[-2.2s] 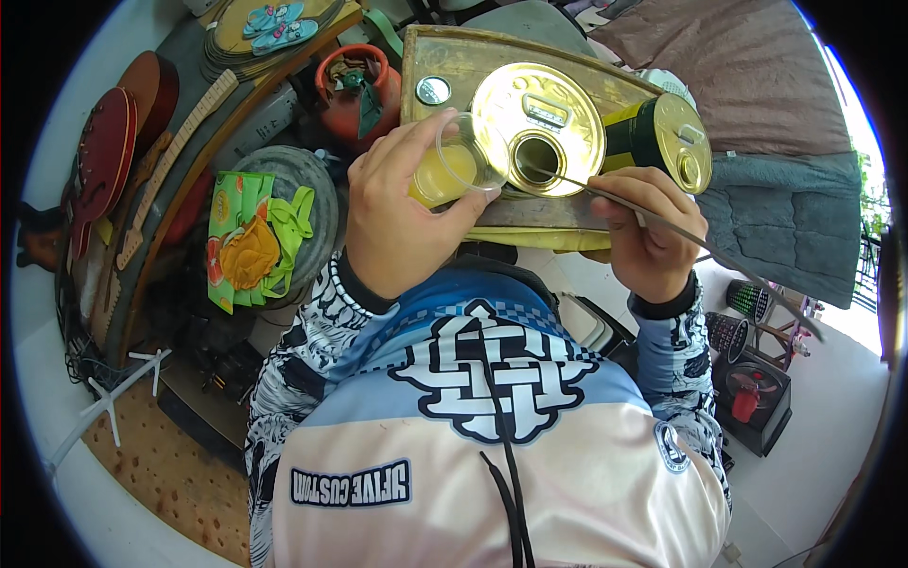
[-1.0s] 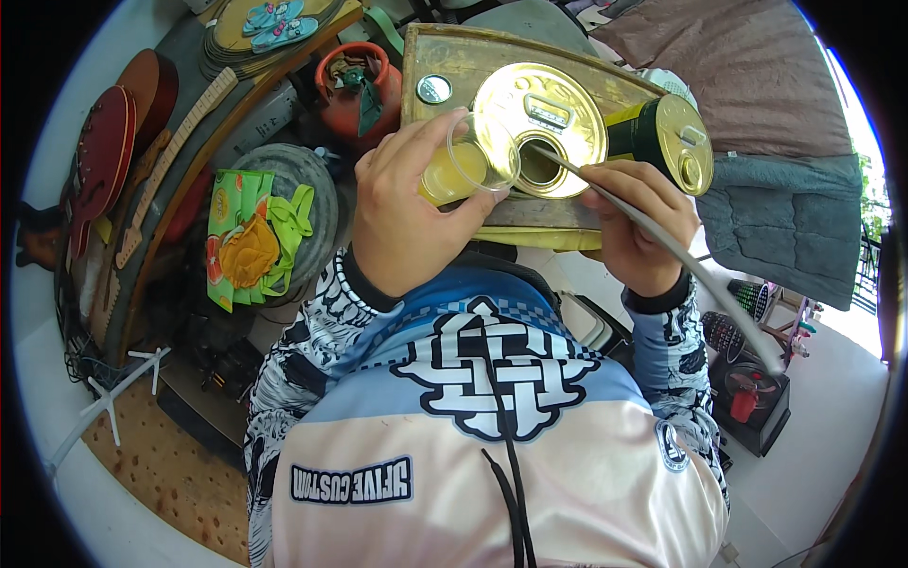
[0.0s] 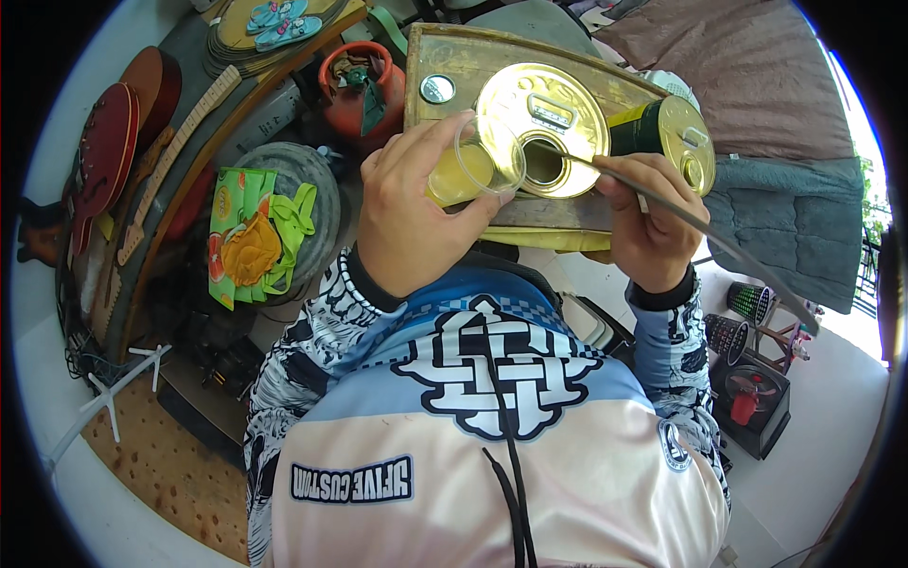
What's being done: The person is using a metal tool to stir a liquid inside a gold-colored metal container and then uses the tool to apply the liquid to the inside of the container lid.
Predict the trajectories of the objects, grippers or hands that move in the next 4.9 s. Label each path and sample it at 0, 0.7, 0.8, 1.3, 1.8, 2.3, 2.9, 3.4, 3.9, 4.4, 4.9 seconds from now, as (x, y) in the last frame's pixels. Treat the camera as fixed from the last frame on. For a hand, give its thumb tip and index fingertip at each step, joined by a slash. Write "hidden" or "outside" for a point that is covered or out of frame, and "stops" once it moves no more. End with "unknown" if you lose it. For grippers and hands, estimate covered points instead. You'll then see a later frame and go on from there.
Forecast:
clear plastic cup of yellow liquid: (472, 166) (479, 166) (484, 169) (513, 165) (509, 166) (516, 167) (502, 167) (512, 166) (508, 168) (515, 164) (500, 171)
long flat metal stirring strip: (667, 206) (709, 137) (728, 132) (751, 127) (697, 105) (741, 128) (711, 110) (705, 110) (729, 120) (702, 106) (728, 121)
left hand: (487, 191)/(469, 116) (497, 190)/(479, 119) (503, 194)/(482, 124) (528, 189)/(511, 122) (522, 188)/(505, 119) (530, 189)/(511, 123) (517, 190)/(496, 126) (526, 192)/(508, 125) (522, 192)/(503, 126) (530, 192)/(511, 125) (515, 193)/(495, 127)
right hand: (595, 176)/(597, 160) (710, 117)/(706, 121) (734, 110)/(724, 115) (842, 133)/(832, 107) (628, 104)/(640, 113) (803, 104)/(795, 82) (735, 79)/(729, 86) (653, 92)/(661, 99) (772, 93)/(768, 88) (655, 91)/(661, 101) (827, 117)/(818, 98)

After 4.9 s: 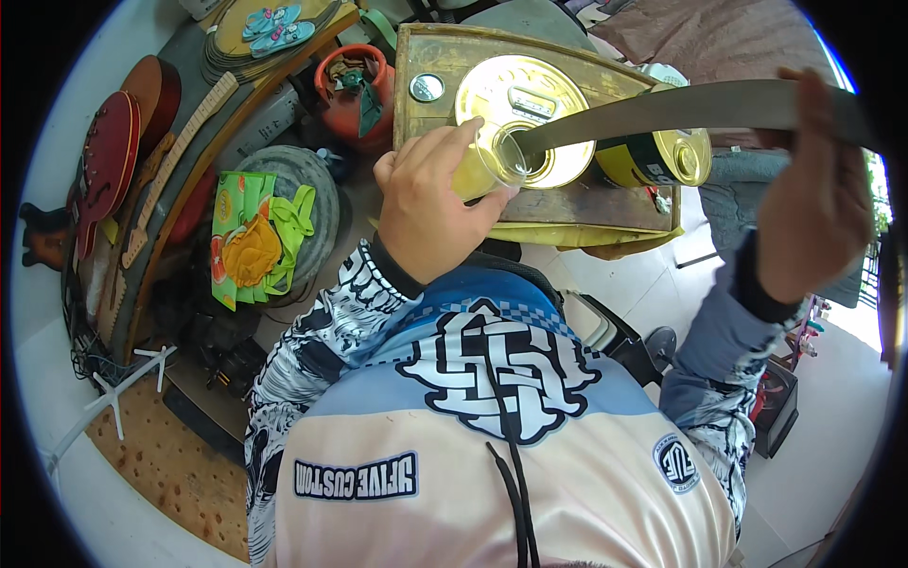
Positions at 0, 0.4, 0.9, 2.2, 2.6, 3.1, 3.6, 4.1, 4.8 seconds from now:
long flat metal stirring strip: (709, 105) (680, 86) (707, 101) (684, 95) (681, 91) (719, 110) (661, 88) (721, 117) (697, 97)
right hand: (812, 94)/(802, 76) (630, 76)/(634, 79) (759, 73)/(754, 68) (615, 83)/(630, 77) (636, 82)/(642, 90) (766, 76)/(761, 55) (608, 87)/(614, 105) (748, 92)/(746, 64) (722, 68)/(723, 62)

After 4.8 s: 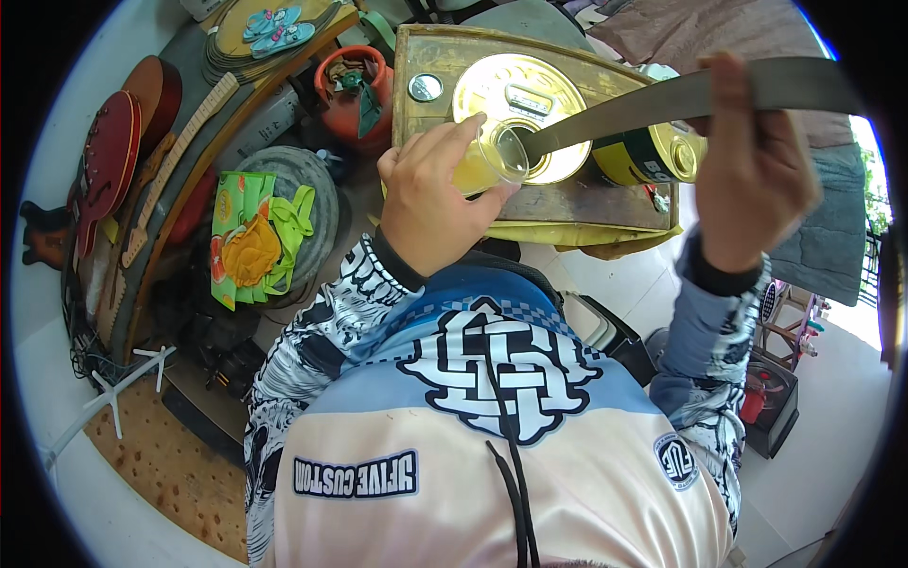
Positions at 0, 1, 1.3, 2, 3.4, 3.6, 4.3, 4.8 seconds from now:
clear plastic cup of yellow liquid: (488, 163) (485, 161) (491, 158) (454, 145) (336, 59) (347, 67) (386, 104) (410, 116)
long flat metal stirring strip: (692, 95) (677, 91) (708, 101) (650, 89) (655, 109) (629, 157) (656, 164) (663, 148)
left hand: (502, 183)/(480, 120) (503, 180)/(480, 118) (507, 177)/(484, 116) (478, 175)/(448, 100) (319, 59)/outside (333, 69)/(317, 8) (401, 132)/(381, 51) (434, 146)/(397, 72)
right hand: (717, 66)/(718, 61) (676, 67)/(677, 76) (799, 90)/(791, 69) (600, 91)/(609, 106) (571, 149)/(576, 138) (554, 156)/(561, 144) (573, 147)/(579, 139) (562, 153)/(569, 142)

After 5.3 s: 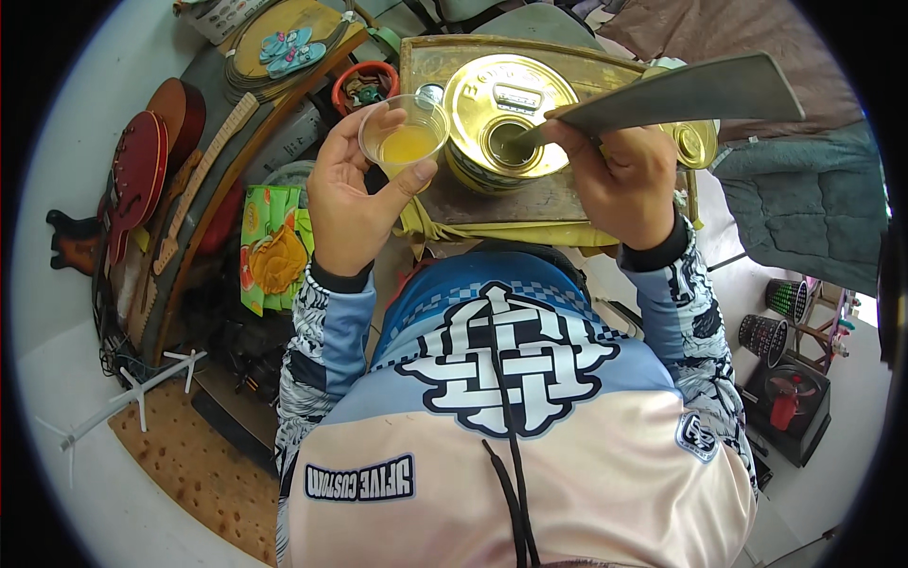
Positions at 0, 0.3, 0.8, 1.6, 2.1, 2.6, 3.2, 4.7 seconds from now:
clear plastic cup of yellow liquid: (406, 142) (405, 147) (418, 153) (424, 157) (443, 162) (474, 165) (496, 159) (479, 165)
long flat metal stirring strip: (641, 102) (646, 115) (640, 106) (637, 129) (657, 64) (680, 51) (646, 62) (644, 54)
left hand: (430, 165)/(384, 105) (432, 171)/(385, 112) (443, 180)/(401, 119) (449, 181)/(408, 123) (470, 180)/(433, 126) (498, 182)/(462, 130) (522, 180)/(483, 122) (505, 183)/(464, 129)
right hand: (549, 136)/(551, 124) (557, 137)/(557, 129) (563, 123)/(560, 117) (554, 129)/(557, 121) (628, 59)/(635, 61) (759, 2)/(749, 9) (587, 68)/(597, 62) (602, 54)/(610, 61)

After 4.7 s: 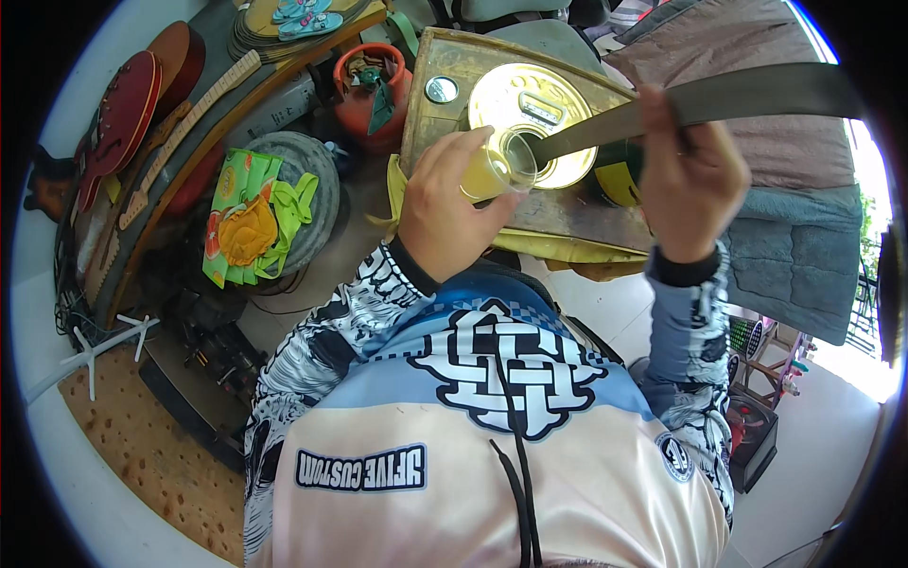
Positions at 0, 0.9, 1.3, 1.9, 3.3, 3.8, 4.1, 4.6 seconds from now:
long flat metal stirring strip: (684, 105) (660, 119) (713, 118) (664, 114) (704, 119) (676, 117) (671, 110) (715, 125)
right hand: (648, 95)/(651, 102) (601, 113)/(609, 121) (802, 96)/(800, 85) (593, 111)/(601, 119) (730, 88)/(727, 89) (620, 104)/(628, 116) (620, 101)/(626, 111) (789, 89)/(783, 82)

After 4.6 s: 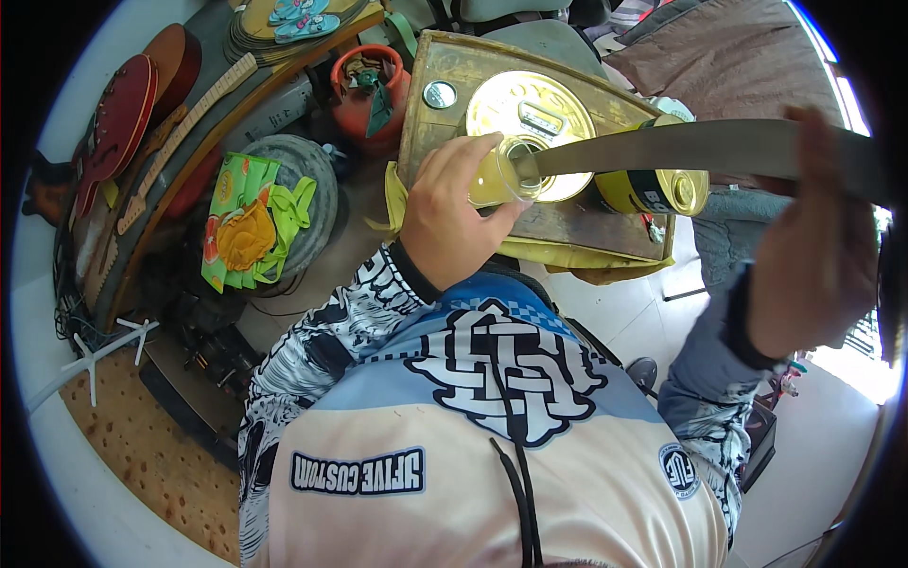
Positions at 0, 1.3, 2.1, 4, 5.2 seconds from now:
clear plastic cup of yellow liquid: (501, 173) (500, 170) (306, 122) (422, 45) (473, 63)
long flat metal stirring strip: (717, 146) (657, 142) (655, 157) (600, 284) (689, 213)
left hand: (517, 198)/(496, 139) (518, 193)/(495, 132) (296, 143)/(298, 72) (418, 62)/(435, 24) (449, 71)/(449, 24)
right hand: (796, 113)/(789, 103) (586, 138)/(595, 145) (592, 161)/(594, 146) (553, 239)/(578, 234) (635, 187)/(650, 177)

